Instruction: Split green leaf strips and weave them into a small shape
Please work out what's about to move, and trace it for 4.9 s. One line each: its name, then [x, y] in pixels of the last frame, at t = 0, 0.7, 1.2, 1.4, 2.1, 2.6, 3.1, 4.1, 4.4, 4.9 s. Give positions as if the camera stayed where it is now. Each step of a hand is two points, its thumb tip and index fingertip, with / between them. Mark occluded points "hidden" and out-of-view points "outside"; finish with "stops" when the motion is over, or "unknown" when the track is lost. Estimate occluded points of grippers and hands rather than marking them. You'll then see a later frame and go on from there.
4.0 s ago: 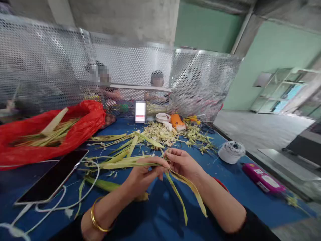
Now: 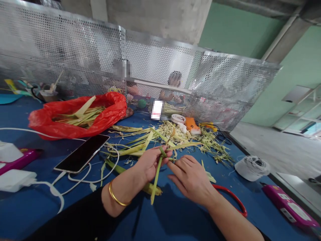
green woven leaf strips: [164, 155] [175, 162] [179, 162] [182, 160] [172, 153] [178, 157] [184, 162] [176, 153] [176, 152] [178, 156]
left hand: [167, 147]/[168, 149] [181, 156]/[178, 156] [185, 158]/[188, 157] [186, 162]/[190, 156] [176, 148]/[169, 144] [183, 157]/[181, 156] [189, 167]/[190, 162] [179, 152]/[178, 149] [179, 153]/[179, 150] [182, 160]/[180, 153]
right hand: [170, 176]/[167, 167] [183, 155]/[182, 160] [187, 155]/[185, 159] [190, 153]/[187, 157] [182, 159]/[180, 156] [187, 163]/[179, 160] [186, 153]/[189, 165] [187, 160]/[186, 165] [194, 156]/[186, 153] [193, 152]/[190, 158]

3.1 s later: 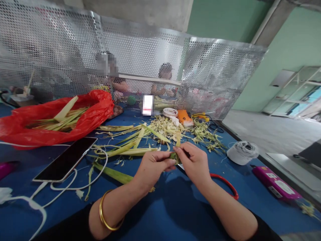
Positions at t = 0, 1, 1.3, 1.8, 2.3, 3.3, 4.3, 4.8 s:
green woven leaf strips: [174, 157] [165, 149] [165, 147] [167, 151] [167, 151] [168, 151] [168, 153] [172, 159]
left hand: [178, 161]/[180, 156] [168, 147]/[167, 144] [168, 148]/[168, 145] [171, 155]/[170, 148] [169, 154]/[165, 150] [170, 154]/[165, 152] [170, 158]/[169, 154] [171, 162]/[175, 160]
right hand: [176, 147]/[180, 159] [176, 155]/[176, 159] [183, 150]/[175, 148] [181, 145]/[179, 152] [175, 153]/[177, 158] [176, 155]/[178, 159] [173, 155]/[174, 160] [172, 154]/[172, 158]

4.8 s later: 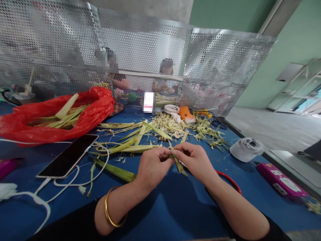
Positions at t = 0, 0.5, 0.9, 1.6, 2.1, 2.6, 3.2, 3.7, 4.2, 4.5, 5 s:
green woven leaf strips: [173, 155] [185, 167] [185, 170] [182, 168] [172, 152] [175, 159] [166, 145] [167, 142] [165, 146] stops
left hand: [172, 159]/[176, 157] [182, 173]/[185, 172] [186, 178]/[183, 172] [185, 173]/[181, 182] [177, 153]/[173, 157] [180, 157]/[178, 166] [169, 142]/[168, 147] [173, 145]/[176, 146] [169, 142]/[171, 141] [168, 143]/[169, 141] [166, 142]/[167, 140]
right hand: [173, 151]/[173, 155] [186, 140]/[185, 146] [186, 135]/[187, 141] [174, 149]/[175, 156] [179, 140]/[178, 144] [178, 142]/[181, 147] [179, 138]/[178, 141] [167, 153]/[169, 166] [165, 163]/[172, 173] [164, 167]/[173, 175] [174, 149]/[173, 147]

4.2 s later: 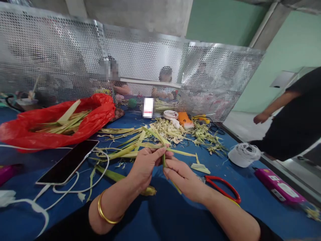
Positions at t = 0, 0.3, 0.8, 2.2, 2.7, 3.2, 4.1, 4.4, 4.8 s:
green woven leaf strips: [165, 151] [163, 151] [164, 149] [175, 165] [171, 160] [169, 154] [168, 156] [164, 154] [166, 153]
left hand: [169, 147]/[171, 147] [168, 148]/[169, 147] [166, 147]/[166, 145] [179, 167]/[174, 182] [174, 155]/[175, 164] [171, 149]/[175, 154] [172, 153]/[171, 150] [168, 150]/[168, 149] [171, 152]/[168, 153]
right hand: [165, 169]/[172, 178] [164, 172]/[173, 181] [173, 154]/[172, 152] [173, 157]/[178, 164] [183, 148]/[180, 144] [167, 162]/[168, 174] [167, 164]/[172, 178] [171, 160]/[172, 169] [170, 160]/[174, 172]

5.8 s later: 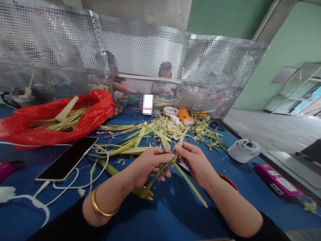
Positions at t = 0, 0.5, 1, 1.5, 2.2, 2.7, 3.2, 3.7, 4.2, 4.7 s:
green woven leaf strips: [173, 159] [173, 163] [170, 160] [166, 152] [168, 152] [167, 150] [167, 149] [169, 151] [167, 152] [166, 150]
left hand: [176, 155]/[177, 160] [183, 165]/[176, 174] [179, 157]/[177, 166] [171, 148]/[172, 151] [169, 149]/[172, 150] [168, 147]/[172, 146] [171, 147]/[174, 150] [174, 150]/[175, 153] [170, 147]/[168, 146] [167, 145]/[165, 146]
right hand: [175, 147]/[176, 152] [173, 150]/[177, 155] [175, 146]/[174, 150] [171, 152]/[168, 152] [171, 153]/[167, 152] [178, 148]/[175, 142] [177, 147]/[173, 149] [179, 144]/[174, 148] [164, 156]/[169, 165] [165, 155]/[167, 167]

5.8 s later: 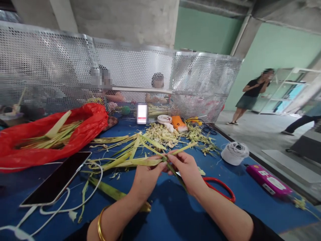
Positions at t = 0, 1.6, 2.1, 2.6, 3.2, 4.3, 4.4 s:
green woven leaf strips: [166, 159] [165, 173] [159, 169] [154, 165] [159, 167] [168, 162] [167, 162]
left hand: [168, 163]/[169, 158] [171, 166]/[172, 175] [165, 163]/[166, 173] unknown
right hand: [167, 155]/[168, 156] [178, 148]/[175, 144] [165, 176]/[162, 179] [163, 174]/[159, 179] [165, 171]/[163, 174] [170, 154]/[171, 158] [169, 155]/[171, 159]

